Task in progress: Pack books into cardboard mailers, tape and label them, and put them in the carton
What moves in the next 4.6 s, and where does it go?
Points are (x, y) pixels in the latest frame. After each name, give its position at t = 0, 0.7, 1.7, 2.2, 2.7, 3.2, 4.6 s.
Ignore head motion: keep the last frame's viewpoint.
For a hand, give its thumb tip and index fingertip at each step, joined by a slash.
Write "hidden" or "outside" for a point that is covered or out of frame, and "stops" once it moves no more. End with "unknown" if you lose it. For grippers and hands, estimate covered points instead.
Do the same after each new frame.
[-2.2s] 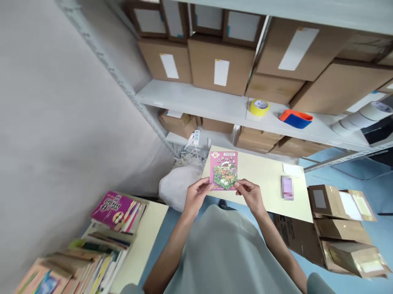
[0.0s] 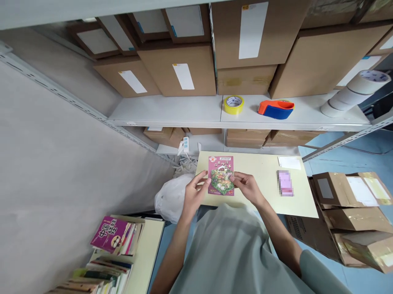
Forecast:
small pink picture book: (221, 176) (212, 187) (213, 181) (210, 179) (224, 174) (219, 177) (217, 179)
left hand: (212, 179)/(210, 173) (192, 197)/(194, 197) (193, 188)/(193, 183) (191, 178)/(194, 187) (216, 185)/(217, 177) (212, 182)/(210, 177) (207, 181)/(208, 176)
right hand: (230, 177)/(227, 182) (219, 188)/(218, 187) (220, 181)/(219, 179) (219, 174)/(220, 180) (216, 178)/(216, 175) (222, 177)/(222, 175) (220, 176)/(222, 177)

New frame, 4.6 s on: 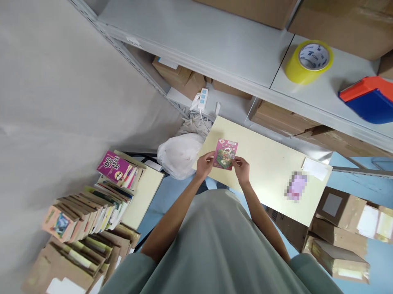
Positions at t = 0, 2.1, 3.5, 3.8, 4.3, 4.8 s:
small pink picture book: (225, 154) (221, 137) stops
white translucent wrapping sheet: hidden (187, 173) (164, 142) (187, 137) (244, 154) (257, 168)
left hand: (216, 158)/(218, 153) (196, 163)/(193, 166) (165, 160)/(163, 160) (170, 159)/(171, 159) (203, 158)/(207, 159) (231, 170)/(233, 170)
right hand: (233, 158)/(233, 158) (185, 172)/(186, 172) (157, 146)/(159, 146) (197, 149)/(196, 146) (285, 183)/(282, 178) (295, 195)/(292, 193)

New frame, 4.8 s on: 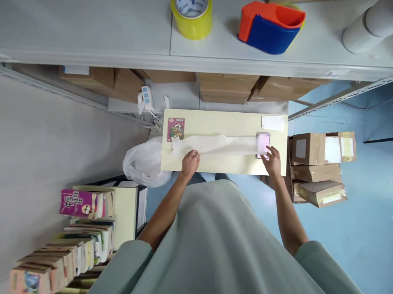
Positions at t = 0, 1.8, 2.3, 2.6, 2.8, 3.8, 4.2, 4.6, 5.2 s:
white translucent wrapping sheet: (221, 145) (219, 151) (218, 146) (218, 150) (218, 150) (215, 146) (208, 142) (206, 142) (210, 142)
right hand: (262, 155)/(260, 155) (265, 142)/(267, 147) (268, 143)/(268, 148) (268, 143)/(269, 148) (268, 142)/(268, 148) (266, 142)/(271, 143) (181, 147)/(185, 137) (178, 147)/(182, 137) (178, 147)/(182, 136)

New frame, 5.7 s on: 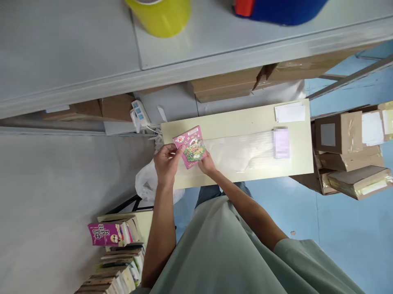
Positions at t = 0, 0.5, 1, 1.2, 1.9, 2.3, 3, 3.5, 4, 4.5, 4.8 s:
small pink picture book: (191, 147) (263, 151) (261, 148) (261, 147) (259, 144) (258, 142) (260, 146) (253, 150) (245, 151) (245, 148) (247, 146)
white translucent wrapping sheet: (236, 153) (236, 153) (236, 153) (237, 155) (219, 153) (218, 155) (218, 154) (211, 154) (211, 158) (213, 156) (216, 157)
left hand: (183, 145)/(179, 148) (259, 145)/(252, 147) (254, 143)/(250, 145) (255, 142)/(250, 144) (258, 155)/(251, 152) (267, 153)/(264, 149) (271, 161)/(269, 155) (252, 166)/(253, 165) (242, 162)/(240, 170) (235, 158)/(236, 147) (238, 157)/(237, 146)
right hand: (193, 156)/(193, 150) (276, 152)/(267, 152) (291, 156)/(293, 154) (290, 156)/(287, 159) (262, 162)/(257, 159) (268, 145)/(260, 143) (274, 149)/(260, 145) (257, 138)/(251, 135) (246, 137)/(241, 136) (255, 156)/(256, 150) (260, 153)/(257, 152)

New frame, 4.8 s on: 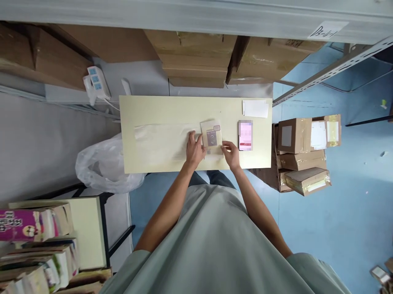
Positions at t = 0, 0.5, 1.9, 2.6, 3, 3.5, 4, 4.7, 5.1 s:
small pink picture book: (212, 136) (194, 136) (204, 141) (206, 146) (219, 142) (205, 144) (204, 145) (172, 136) (142, 126)
white translucent wrapping sheet: (175, 141) (170, 142) (196, 143) (198, 147) (213, 141) (205, 144) (204, 145) (172, 136) (142, 126)
left hand: (202, 147)/(203, 135) (185, 149)/(188, 135) (201, 157)/(193, 141) (199, 159)/(196, 140) (213, 155)/(213, 137) (199, 156)/(191, 139) (199, 158)/(194, 150) (162, 147)/(162, 138) (132, 136)/(134, 127)
right hand: (221, 143)/(221, 143) (189, 150)/(188, 146) (203, 156)/(201, 155) (216, 151)/(216, 149) (226, 148)/(226, 147) (201, 156)/(199, 154) (214, 149)/(211, 146) (181, 141)/(182, 140) (153, 130)/(154, 128)

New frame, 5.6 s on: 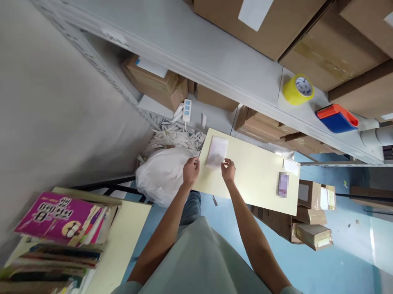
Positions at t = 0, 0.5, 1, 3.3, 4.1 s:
flattened cardboard mailer with white labels: hidden hidden outside outside (318, 237)
left hand: (198, 162)/(200, 159) outside outside outside (262, 202)/(248, 187)
right hand: (223, 163)/(223, 161) (173, 276)/(174, 266) outside outside/(279, 293) (304, 226)/(295, 218)

